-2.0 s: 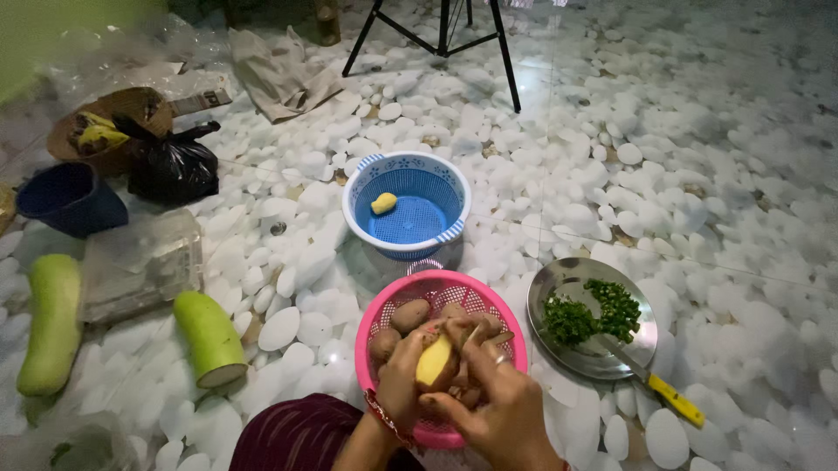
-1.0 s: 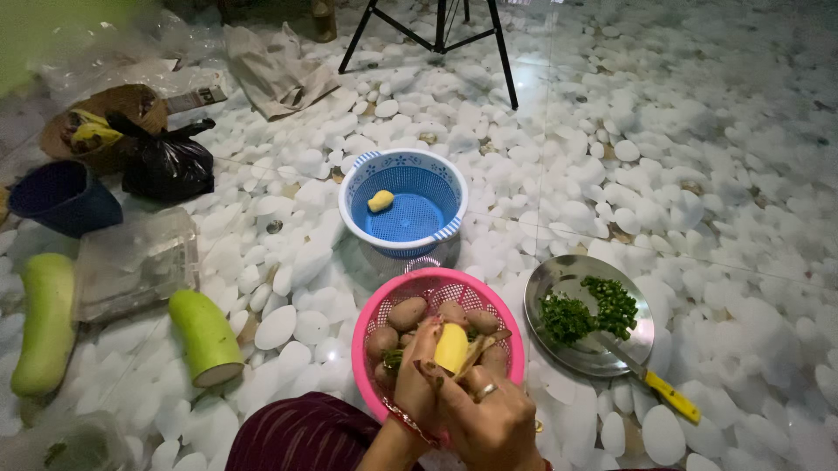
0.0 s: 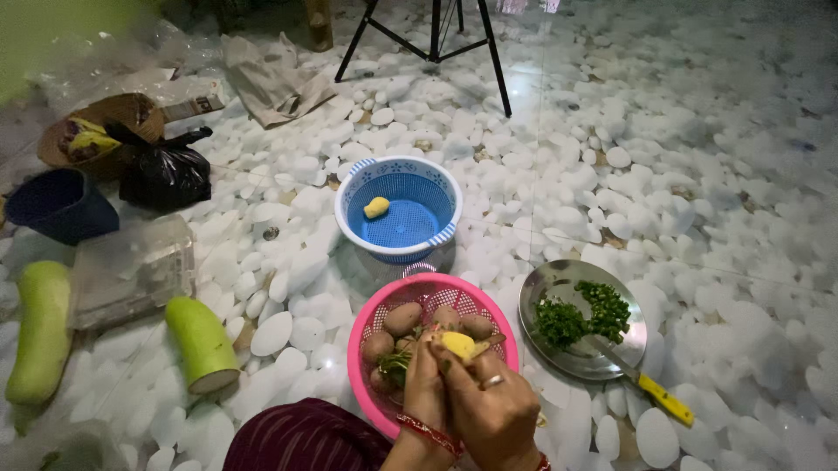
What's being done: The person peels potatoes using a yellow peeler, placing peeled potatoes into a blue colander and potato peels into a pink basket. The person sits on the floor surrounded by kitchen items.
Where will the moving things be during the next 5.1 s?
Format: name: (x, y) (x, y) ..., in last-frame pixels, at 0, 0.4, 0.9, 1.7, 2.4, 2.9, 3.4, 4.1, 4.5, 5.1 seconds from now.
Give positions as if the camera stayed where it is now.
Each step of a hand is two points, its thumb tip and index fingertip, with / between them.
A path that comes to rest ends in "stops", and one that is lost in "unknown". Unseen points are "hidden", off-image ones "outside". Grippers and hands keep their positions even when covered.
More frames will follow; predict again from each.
yellow-handled peeler: (452, 360) (484, 345) (456, 354) (447, 363) (458, 354) (455, 362) (463, 352) (464, 355) (463, 373) (463, 369)
small oblong potato: (456, 348) (465, 349) (434, 359) (442, 345) (435, 356) (434, 356) (443, 356) (443, 358) (455, 354) (456, 349)
left hand: (426, 327)/(459, 325) (444, 328)/(452, 337) (424, 325)/(473, 328) (429, 321)/(445, 327) (425, 320)/(449, 337) (427, 330)/(462, 341) (431, 315)/(461, 319) (424, 330)/(445, 330) (432, 334)/(450, 340) (428, 327)/(453, 335)
right hand: (449, 364)/(439, 340) (479, 351)/(483, 314) (433, 390)/(446, 346) (445, 380)/(427, 353) (439, 387)/(448, 336) (441, 380)/(448, 353) (449, 379)/(458, 330) (445, 380)/(456, 325) (454, 388)/(434, 354) (461, 379)/(440, 348)

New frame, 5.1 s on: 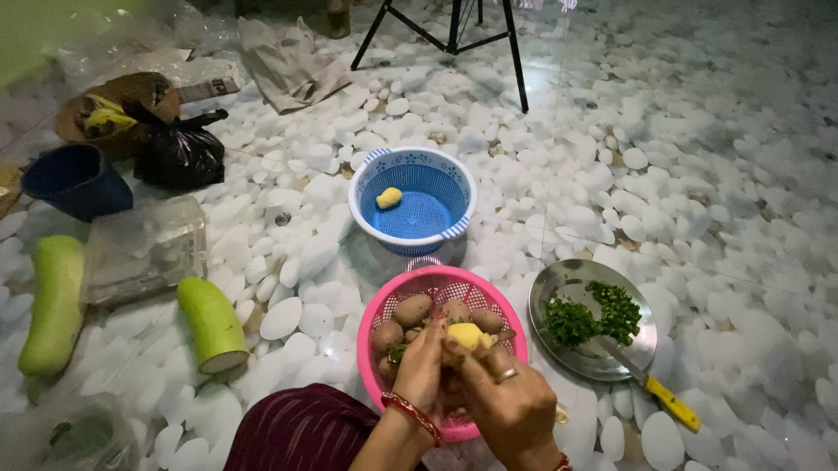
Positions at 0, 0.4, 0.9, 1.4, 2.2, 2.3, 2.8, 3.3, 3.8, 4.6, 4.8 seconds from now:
yellow-handled peeler: (471, 358) (470, 353) (471, 343) (481, 371) (491, 360) (497, 353) (485, 357) (466, 369) (466, 378) (482, 385) (503, 384)
small oblong potato: (465, 339) (457, 340) (419, 270) (434, 198) stops
large oval potato: (412, 309) (412, 309) hidden hidden hidden hidden (430, 300) (431, 285) (415, 271) (461, 307) (475, 312)
left hand: (437, 317)/(461, 326) (436, 325)/(461, 327) (399, 257)/(424, 269) (470, 336)/(467, 324) (416, 317)/(414, 306) (421, 312)/(415, 298) (417, 281)/(434, 273) (418, 266)/(430, 262) (410, 256)/(408, 247) (458, 298)/(462, 290) (443, 298)/(442, 263)
right hand: (469, 369)/(450, 337) (450, 363)/(458, 324) (469, 380)/(474, 329) (476, 383)/(492, 309) (491, 382)/(491, 329) (496, 371)/(498, 331) (480, 369)/(481, 314) (460, 385)/(461, 334) (437, 369)/(459, 337) (463, 335)/(458, 314) (486, 331)/(480, 313)

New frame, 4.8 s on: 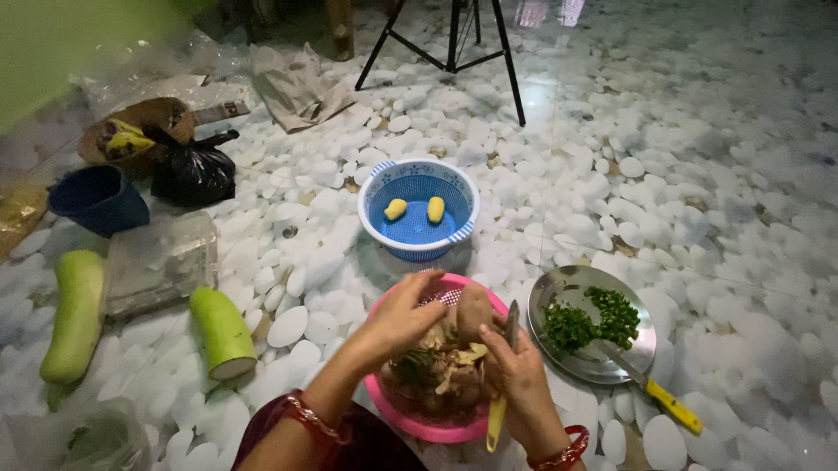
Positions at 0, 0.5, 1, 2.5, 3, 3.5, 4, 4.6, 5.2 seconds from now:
yellow-handled peeler: (503, 382) (541, 387) (536, 384) (479, 356) (452, 347) (457, 329) (446, 335) (440, 348) (425, 359)
large oval potato: (474, 313) (516, 311) (504, 314) (414, 345) (427, 351) (434, 345) (425, 359) (420, 347) (428, 344)
left hand: (444, 300)/(443, 268) (420, 320)/(440, 278) (429, 275)/(416, 295) (402, 302)/(423, 303) (414, 315)/(433, 315) (424, 315)/(454, 314) (416, 332)/(436, 319) (409, 326)/(434, 319) (409, 328)/(438, 320)
right hand: (485, 331)/(481, 316) (526, 328)/(523, 315) (519, 335)/(511, 317) (469, 365)/(472, 323) (445, 364)/(449, 324) (435, 378)/(448, 314) (414, 381)/(439, 319) (411, 369)/(414, 335) (413, 364)/(395, 338)

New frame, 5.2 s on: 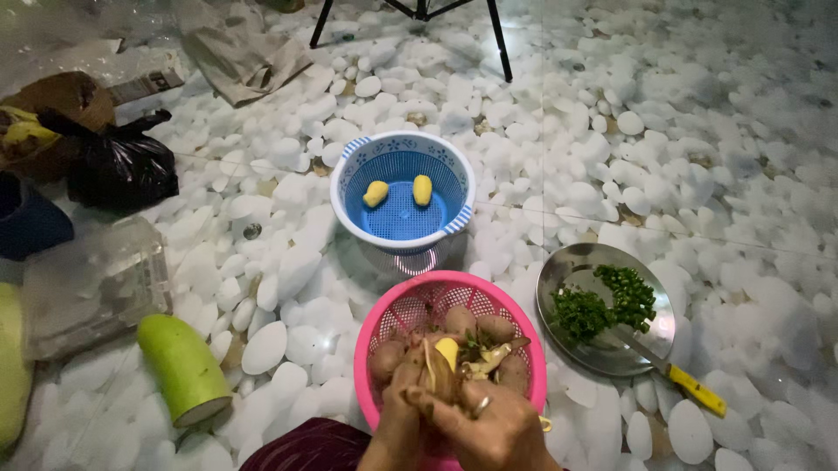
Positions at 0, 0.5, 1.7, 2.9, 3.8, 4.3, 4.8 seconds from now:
yellow-handled peeler: (448, 403) (451, 378) (466, 367) (465, 364) (454, 400) (464, 364) (455, 401)
right hand: (432, 406)/(408, 384) (444, 419)/(441, 367) (434, 422)/(447, 333) (430, 421)/(446, 339) (442, 409)/(429, 386) (431, 423)/(446, 334) (440, 417)/(425, 400)

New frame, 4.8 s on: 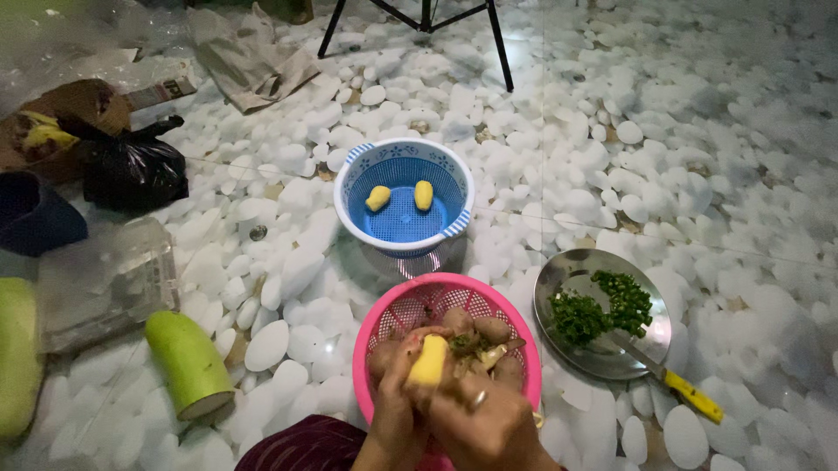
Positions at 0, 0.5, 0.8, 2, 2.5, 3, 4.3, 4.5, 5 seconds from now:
yellow-handled peeler: (452, 395) (449, 409) (473, 366) (473, 375) (482, 375) (484, 379) (475, 372) stops
large oval potato: (428, 365) (433, 364) (429, 361) (436, 369) (448, 364) (449, 362) (456, 353) (445, 360) (444, 367)
left hand: (428, 351)/(440, 333) (414, 337)/(457, 328) (404, 338)/(425, 331) (414, 336)/(427, 335) (432, 337)/(478, 339) (433, 329)/(480, 333) (431, 326)/(457, 333) (428, 332)/(442, 330) (420, 334)/(440, 337)
right hand: (438, 411)/(422, 393) (441, 414)/(415, 393) (449, 391)/(463, 331) (446, 392)/(448, 354) (449, 391)/(472, 336) (459, 389)/(471, 340) (466, 377)/(455, 346) (457, 380)/(462, 336) (457, 390)/(455, 349)

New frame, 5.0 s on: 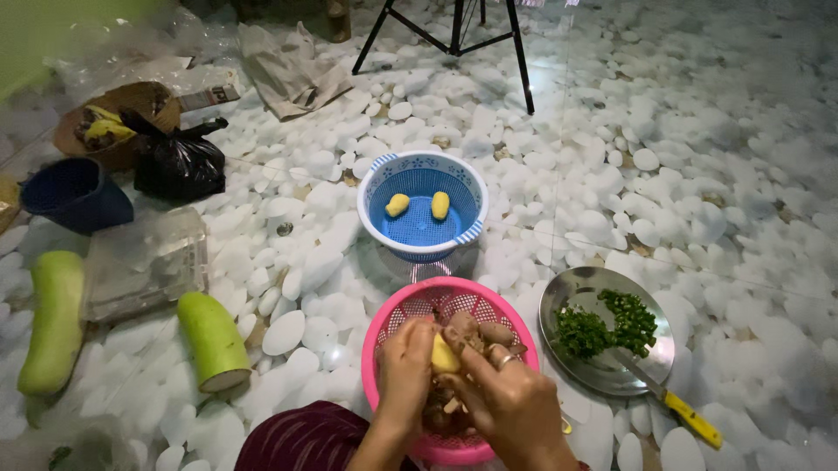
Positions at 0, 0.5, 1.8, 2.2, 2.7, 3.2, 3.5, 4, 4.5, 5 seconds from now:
yellow-handled peeler: (469, 361) (480, 363) (512, 359) (516, 389) (529, 403) (540, 397) (551, 404) (555, 388) (572, 375) (557, 374)
large oval potato: (444, 353) (454, 347) (398, 229) stops
left hand: (424, 324)/(442, 329) (437, 328)/(472, 332) (398, 325)/(396, 307) (446, 365)/(433, 295) (477, 424)/(482, 414) outside/(537, 383) (500, 408)/(505, 415) (411, 298)/(434, 298) (413, 322)/(417, 281) (479, 334)/(475, 333)
right hand: (453, 377)/(454, 339) (456, 367)/(469, 319) (484, 350)/(490, 311) (506, 354)/(487, 321) (532, 374)/(502, 319) (564, 365)/(521, 303) (549, 373)/(524, 299) (560, 359)/(539, 287) (581, 335)/(561, 278) (573, 335)/(543, 267)

